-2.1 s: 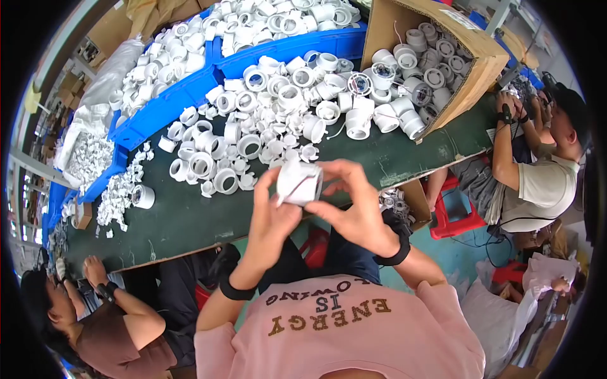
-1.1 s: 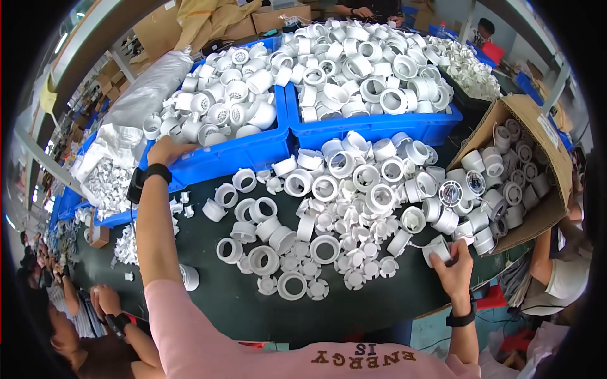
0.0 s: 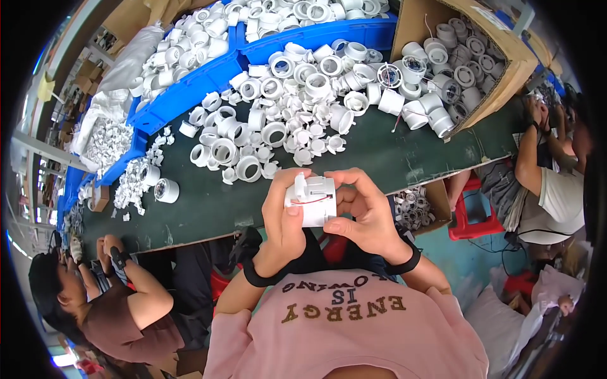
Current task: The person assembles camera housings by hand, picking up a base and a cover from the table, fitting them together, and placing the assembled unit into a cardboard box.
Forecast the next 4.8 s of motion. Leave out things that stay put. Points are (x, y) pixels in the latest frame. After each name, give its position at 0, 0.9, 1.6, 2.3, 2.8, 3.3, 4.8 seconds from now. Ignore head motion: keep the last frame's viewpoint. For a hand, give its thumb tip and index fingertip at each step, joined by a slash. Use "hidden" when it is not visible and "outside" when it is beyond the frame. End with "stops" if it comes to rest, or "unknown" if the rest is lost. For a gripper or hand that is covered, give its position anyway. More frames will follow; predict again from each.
white wired camera base: (322, 201) (172, 196) (166, 193) (160, 190) stops
white housing cover: (302, 201) (179, 197) (167, 191) stops
white wired camera base: (392, 102) (390, 96) (388, 86) (330, 173) (325, 203) (292, 201) (171, 190)
white housing cover: hidden hidden hidden (306, 173) (305, 200) (274, 195) (179, 192)
white wired camera base: hidden hidden hidden (431, 143) (431, 143) (431, 143) (329, 138)
left hand: (293, 201)/(304, 174) (170, 196)/(163, 201) (186, 72)/(175, 78) (285, 157)/(302, 145) (285, 194)/(297, 171) (304, 208)/(277, 173) (305, 189)/(326, 145)
right hand: (325, 230)/(329, 175) (390, 113)/(392, 88) (391, 114)/(402, 87) (334, 197)/(328, 146) (321, 236)/(333, 177) (303, 228)/(302, 185) (342, 158)/(337, 123)

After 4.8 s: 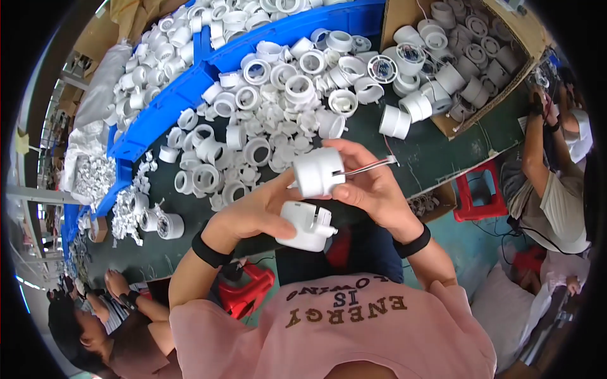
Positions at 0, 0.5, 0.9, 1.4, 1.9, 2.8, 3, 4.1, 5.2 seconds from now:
white wired camera base: (319, 173) (321, 255) (309, 270) (223, 240) (161, 231) stops
white housing cover: (305, 226) (301, 261) (289, 271) (216, 237) (171, 231) stops
white wired camera base: (395, 122) (395, 122) (395, 122) (395, 122) (395, 128) (323, 191) (316, 195) (335, 267) (179, 229)
white housing cover: hidden hidden hidden hidden hidden (305, 232) (355, 284) (313, 266) (188, 227)
left hand: (297, 234)/(318, 166) (272, 220)/(307, 211) (269, 221)/(305, 222) (214, 231)/(222, 225) (161, 142)/(152, 140) (294, 206)/(287, 163) (269, 208)/(275, 181) (290, 247)/(320, 239) (178, 225)/(180, 228)
right hand: (336, 191)/(328, 142) (326, 266)/(325, 215) (305, 282)/(308, 237) (355, 213)/(362, 183) (397, 140)/(401, 114) (326, 213)/(327, 161) (318, 210)/(331, 171) (340, 287)/(342, 241) (426, 118)/(411, 96)

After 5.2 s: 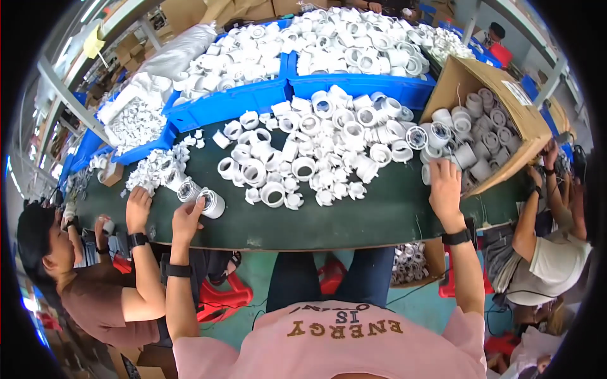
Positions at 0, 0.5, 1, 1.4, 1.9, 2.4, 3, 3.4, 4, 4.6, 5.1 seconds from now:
white wired camera base: (206, 203) (203, 196) (201, 187) stops
white housing cover: (214, 206) (210, 200) (205, 194) stops
white wired camera base: (432, 173) (422, 194) (388, 185) (367, 220) (344, 246) (313, 240) (204, 203) (211, 187) stops
white housing cover: hidden hidden (236, 57) (347, 218) (326, 241) (301, 231) (210, 206) (217, 194) stops
white wired camera base: hidden (434, 180) (434, 180) (434, 180) (434, 180) (434, 180) (421, 186) (271, 228) (165, 211) hidden hidden
white wired camera base: hidden hidden hidden hidden hidden hidden hidden hidden (422, 152) (417, 158) (410, 169)
left hand: (202, 201)/(200, 206) (246, 84)/(253, 70) (246, 60)/(234, 47) (351, 217)/(356, 197) (325, 233)/(336, 216) (316, 244)/(306, 208) (205, 198)/(193, 189) (286, 238)/(266, 214) (174, 213)/(152, 202) (215, 89)/(202, 93) (210, 73)/(207, 62)
right hand: (440, 182)/(433, 162) (412, 208)/(430, 186) (404, 190)/(389, 178) (376, 226)/(370, 207) (342, 271)/(354, 226) (322, 265)/(331, 224) (416, 205)/(429, 176) (340, 238)/(342, 203) (435, 139)/(442, 128) (433, 192)/(438, 176) (417, 195)/(413, 181)

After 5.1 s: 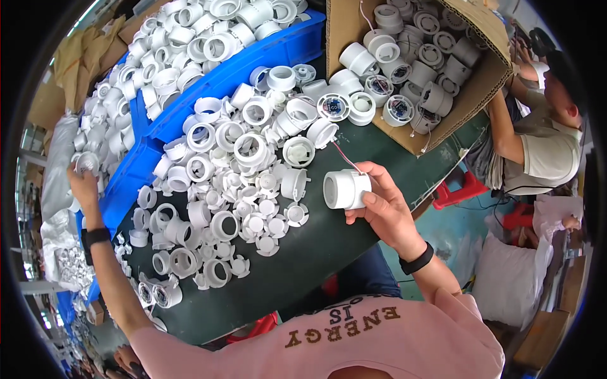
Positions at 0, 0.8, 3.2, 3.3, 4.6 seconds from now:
white wired camera base: (347, 189) (310, 290) (154, 336) stops
white housing cover: (86, 165) (291, 317) (163, 346) stops
white wired camera base: hidden hidden (305, 259) (307, 261) (281, 291)
white housing cover: hidden hidden (278, 278) (280, 280) (262, 293)
left hand: (85, 171)/(77, 161) (287, 317)/(285, 279) (263, 307)/(262, 269) (267, 310)/(262, 274) (274, 314)/(243, 296)
right hand: (371, 189)/(355, 163) (323, 335)/(320, 287) (323, 318)/(322, 284) (326, 322)/(324, 283) (315, 324)/(294, 308)

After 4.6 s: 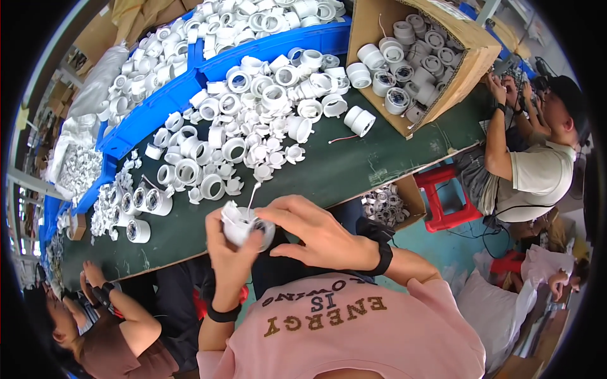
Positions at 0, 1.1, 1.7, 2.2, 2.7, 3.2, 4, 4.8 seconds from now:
white wired camera base: (258, 232) (141, 237) (141, 237) (141, 237) (141, 237) (141, 237) hidden hidden
white housing cover: (240, 226) (149, 237) (149, 237) (149, 237) (149, 237) (149, 237) hidden hidden
white wired camera base: (359, 120) (350, 110) (307, 136) (287, 215) (283, 225) (161, 239) hidden hidden
white housing cover: hidden hidden (250, 177) (269, 214) (266, 223) (155, 241) hidden hidden
white wired camera base: (358, 75) (358, 75) (358, 75) (358, 75) (358, 75) (349, 72) (357, 125) (343, 122)
left hand: (245, 232)/(223, 210) (123, 123)/(116, 124) (252, 190)/(246, 155) (291, 233)/(274, 187) (289, 250)/(266, 194) (154, 236)/(148, 232) (107, 109)/(89, 122) (155, 94)/(145, 89)
right hand: (280, 247)/(265, 208) (351, 138)/(364, 110) (319, 159)/(318, 121) (300, 222)/(298, 187) (287, 238)/(291, 203) (348, 86)/(351, 64) (355, 130)/(364, 106) (341, 129)/(342, 105)

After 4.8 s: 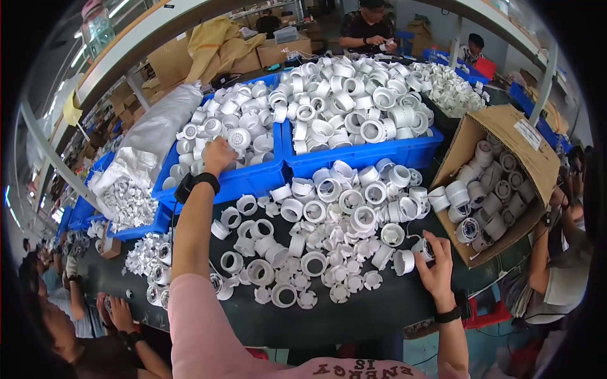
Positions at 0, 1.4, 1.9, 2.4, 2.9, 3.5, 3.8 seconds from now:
white wired camera base: (424, 250) (368, 347) (362, 364) (323, 336) (178, 297) hidden hidden
white housing cover: (220, 145) (345, 345) (346, 369) (314, 328) (183, 300) hidden hidden
white wired camera base: hidden (475, 252) (475, 252) (475, 252) (467, 228) (439, 260) (419, 291)
left hand: (234, 158)/(223, 147) (351, 339)/(352, 317) (354, 375)/(352, 348) (319, 326)/(317, 306) (200, 284)/(188, 278) (248, 147)/(237, 146) (272, 196)/(287, 165)
right hand: (420, 256)/(427, 233) (360, 368)/(373, 321) outside/(360, 337) (359, 351)/(359, 323) (459, 233)/(468, 215) (415, 274)/(439, 244) (400, 308)/(414, 270)

